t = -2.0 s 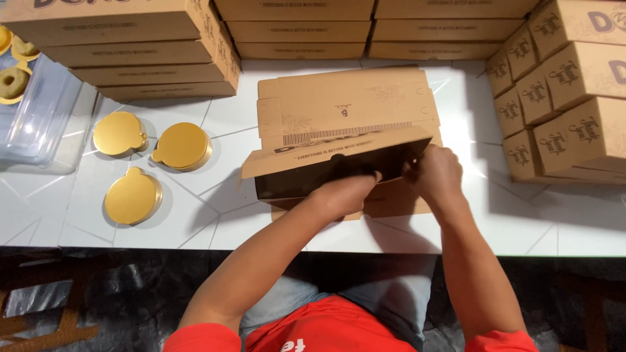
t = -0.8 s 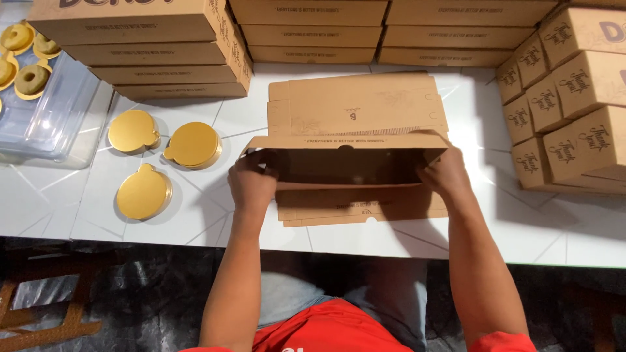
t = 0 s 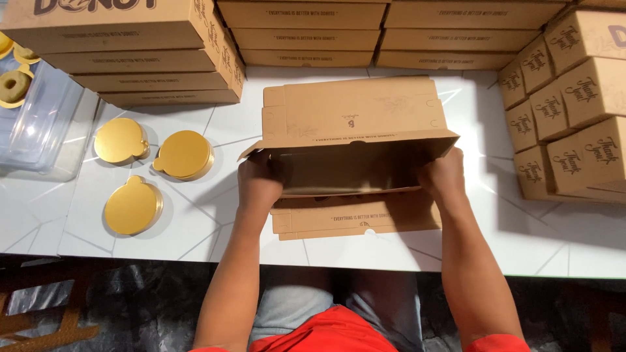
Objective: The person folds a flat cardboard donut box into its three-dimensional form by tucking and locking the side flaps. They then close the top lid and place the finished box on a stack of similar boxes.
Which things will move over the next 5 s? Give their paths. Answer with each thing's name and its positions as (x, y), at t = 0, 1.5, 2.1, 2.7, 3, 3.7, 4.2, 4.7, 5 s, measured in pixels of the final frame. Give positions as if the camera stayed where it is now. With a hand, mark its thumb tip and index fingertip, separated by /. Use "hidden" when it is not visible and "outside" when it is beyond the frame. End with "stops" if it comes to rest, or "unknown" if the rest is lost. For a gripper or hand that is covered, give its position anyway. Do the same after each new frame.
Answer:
brown cardboard donut box: (352, 166) (344, 170) (345, 176) (344, 170) (347, 163) (350, 165) (348, 164) (349, 161) (346, 142)
left hand: (272, 160)/(274, 158) (276, 169)/(273, 165) (279, 182)/(261, 150) (289, 179)/(268, 141) (250, 208)/(263, 190) (306, 202)/(305, 146) (307, 196)/(304, 146) (287, 189)/(314, 138) (287, 147)/(298, 131)
right hand: (428, 159)/(424, 164) (406, 163)/(410, 150) (418, 186)/(416, 172) (417, 174)/(417, 145) (419, 189)/(424, 133) (383, 200)/(383, 162) (379, 187)/(377, 158) (405, 196)/(403, 156) (402, 205)/(400, 167)

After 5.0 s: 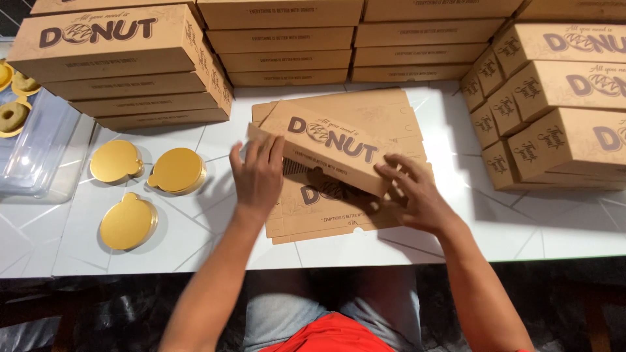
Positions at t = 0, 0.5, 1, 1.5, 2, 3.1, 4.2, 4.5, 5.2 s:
brown cardboard donut box: (328, 147) (312, 140) (311, 129) (310, 123) (308, 124) (304, 130) (304, 130) (306, 129) (301, 138)
left hand: (274, 156)/(282, 140) (355, 190)/(347, 191) (354, 183)/(348, 187) (348, 172)/(349, 180) (348, 175)/(351, 183) (346, 184)/(352, 186) (348, 173)/(355, 189) (354, 172)/(360, 187) (361, 182)/(361, 198)
right hand: (385, 202)/(378, 165) (369, 197)/(362, 159) (353, 193)/(369, 165) (359, 185)/(364, 174) (368, 179)/(366, 175) (366, 180)/(365, 175) (374, 180)/(366, 176) (375, 178)/(367, 174) (367, 178)/(380, 153)

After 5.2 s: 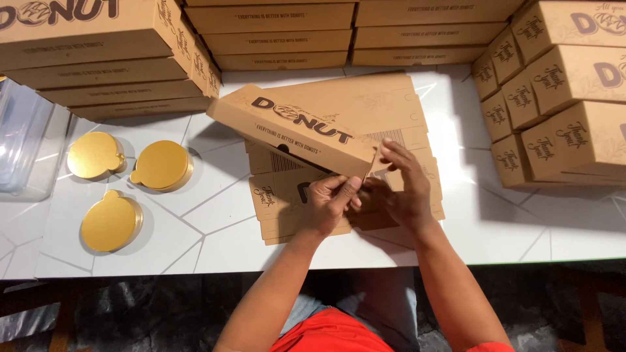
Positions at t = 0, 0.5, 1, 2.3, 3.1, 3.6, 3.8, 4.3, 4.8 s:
brown cardboard donut box: (295, 131) (296, 126) (301, 126) (328, 147) (295, 134) (298, 131) stops
left hand: (360, 180)/(361, 196) (368, 171)/(362, 178) (377, 174)/(366, 185) (305, 198)/(292, 151) (326, 207)/(313, 165) (321, 207)/(325, 176) (330, 202)/(324, 171) (327, 198)/(325, 172) (329, 197)/(333, 174)
right hand: (367, 175)/(382, 150) (366, 180)/(368, 158) (368, 177)/(366, 155) (382, 133)/(383, 117) (348, 206)/(335, 155) (345, 204)/(339, 151) (348, 199)/(346, 146) (353, 185)/(347, 154) (349, 185)/(348, 154)

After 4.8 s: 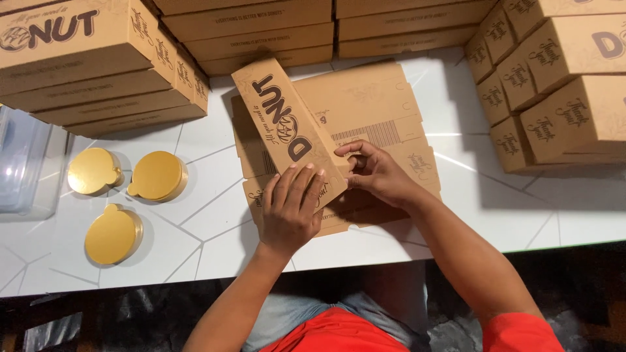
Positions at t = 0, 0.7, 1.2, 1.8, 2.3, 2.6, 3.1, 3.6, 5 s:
brown cardboard donut box: (290, 131) (289, 133) (281, 124) (280, 126) (285, 122) (268, 126) (270, 138) (273, 142) (314, 117)
left hand: (323, 197)/(325, 173) (327, 196)/(318, 151) (330, 187)/(330, 144) (343, 181)/(333, 139) (337, 191)/(344, 137) (333, 182)/(338, 131) (323, 188)/(345, 160) (330, 197)/(347, 167) (342, 205)/(326, 169)
right hand: (344, 183)/(341, 151) (341, 172)/(339, 150) (353, 174)/(346, 145) (348, 166)/(354, 135) (355, 165)/(363, 136) (351, 167)/(360, 144) (347, 180)/(354, 178) (348, 182)/(359, 187) (354, 184)/(357, 184)

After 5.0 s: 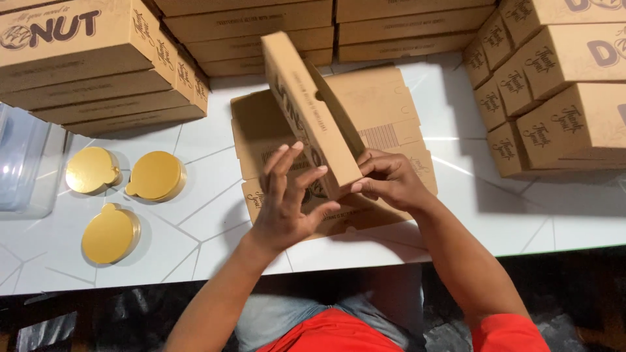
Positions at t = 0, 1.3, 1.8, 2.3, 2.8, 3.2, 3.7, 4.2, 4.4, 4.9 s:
brown cardboard donut box: (313, 119) (306, 172) (307, 163) (311, 153) (306, 160) (311, 160) (311, 162) (314, 154) stops
left hand: (340, 207)/(325, 171) (217, 172)/(218, 140) (217, 166)/(222, 134) (216, 163)/(220, 132) (216, 167)/(237, 143) (224, 168)/(255, 151) (258, 175)/(257, 159) (270, 202)/(232, 149) (271, 185)/(248, 154) (265, 183)/(249, 160)
right hand: (352, 186)/(355, 186) (384, 140)/(402, 95) (389, 144)/(395, 104) (404, 138)/(396, 129) (384, 152)/(366, 122) (391, 144)/(368, 118) (363, 159)/(370, 135) (368, 187)/(396, 104) (369, 167)/(383, 112) (361, 161)/(380, 120)

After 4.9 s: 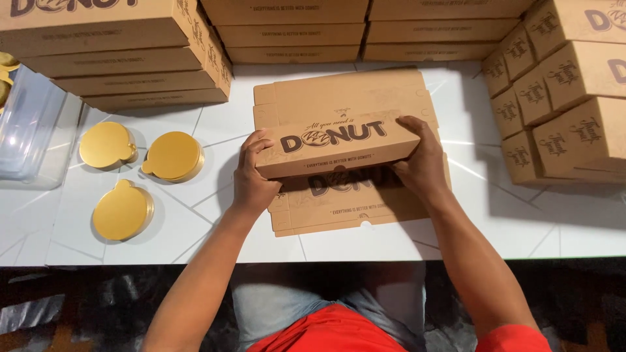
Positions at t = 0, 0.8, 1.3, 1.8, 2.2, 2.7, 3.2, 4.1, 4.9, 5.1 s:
brown cardboard donut box: (335, 144) (337, 144) (333, 144) (331, 147) (332, 146) (335, 149) (330, 146) (340, 147) (342, 141) (353, 132)
left hand: (282, 172)/(271, 147) (267, 175)/(269, 139) (271, 168)/(265, 138) (260, 164)/(268, 142) (247, 171)/(271, 154) (306, 181)/(292, 137) (318, 176)/(306, 127) (305, 178)/(306, 127) (292, 176)/(282, 117) (302, 168)/(288, 105)
right hand: (379, 157)/(402, 118) (421, 158)/(406, 117) (420, 163)/(401, 127) (419, 165)/(401, 136) (416, 165)/(402, 137) (377, 181)/(383, 130) (328, 175)/(329, 131) (373, 168)/(382, 132) (392, 158)/(416, 126) (411, 146)/(427, 121)

